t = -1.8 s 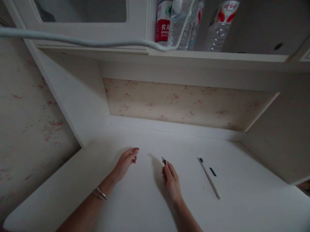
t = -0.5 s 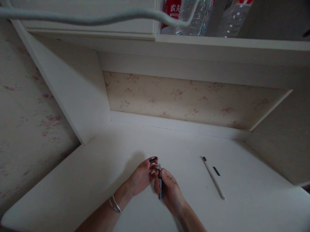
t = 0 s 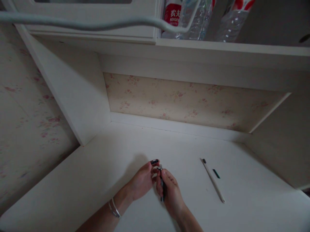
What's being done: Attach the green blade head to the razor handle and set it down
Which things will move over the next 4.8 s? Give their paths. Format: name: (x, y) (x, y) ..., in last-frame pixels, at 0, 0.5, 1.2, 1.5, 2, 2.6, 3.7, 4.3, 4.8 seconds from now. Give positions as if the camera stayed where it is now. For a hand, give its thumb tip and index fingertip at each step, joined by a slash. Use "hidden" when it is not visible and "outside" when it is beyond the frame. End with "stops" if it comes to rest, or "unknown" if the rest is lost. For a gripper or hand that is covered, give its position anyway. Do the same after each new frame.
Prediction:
green razor blade head: (155, 162) (157, 164) (159, 165) (159, 166) stops
left hand: (151, 163)/(158, 163) (154, 168)/(160, 164) (156, 170)/(161, 165) (157, 169)/(161, 167) (158, 172)/(160, 169) (157, 173)/(160, 169) (153, 173)/(161, 166) (154, 173)/(161, 167) (154, 173)/(161, 168)

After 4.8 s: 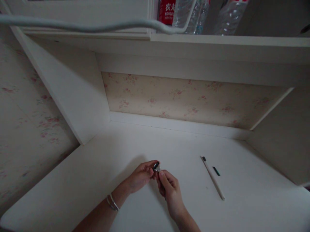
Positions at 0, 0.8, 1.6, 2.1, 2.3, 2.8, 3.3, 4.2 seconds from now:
black and grey razor handle: (160, 177) (160, 175) (159, 176) (159, 180) (163, 187) (162, 185) (162, 183) (157, 180)
left hand: (152, 171)/(160, 166) (154, 170)/(158, 170) (154, 171)/(158, 171) (154, 177)/(156, 174) (154, 178)/(156, 176) (154, 177)/(157, 172) (152, 171)/(156, 166) (154, 165)/(156, 164)
right hand: (160, 171)/(158, 182) (161, 171)/(159, 182) (160, 169)/(159, 181) (159, 172)/(159, 187) (159, 173)/(158, 189) (160, 172)/(157, 188) (155, 178)/(153, 178) (158, 168)/(152, 178)

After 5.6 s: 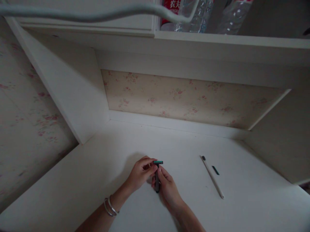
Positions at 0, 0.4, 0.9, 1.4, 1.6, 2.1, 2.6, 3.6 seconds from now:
black and grey razor handle: (157, 179) (157, 182) (157, 182) (156, 179) (157, 177) (158, 175) (157, 175) (199, 164)
green razor blade head: (158, 162) (156, 163) (156, 163) (154, 160) (154, 160) (156, 159) (157, 159) (196, 154)
left hand: (158, 166)/(159, 164) (157, 165)/(159, 166) (157, 165)/(160, 165) (155, 163)/(158, 162) (155, 162)/(157, 160) (157, 166)/(154, 171) (158, 166)/(159, 171) (158, 167)/(160, 167)
right hand: (159, 167)/(154, 174) (157, 168)/(152, 179) (157, 168)/(152, 179) (153, 172)/(151, 168) (153, 173)/(153, 170) (155, 171)/(154, 168) (155, 171)/(153, 169) (200, 166)/(197, 167)

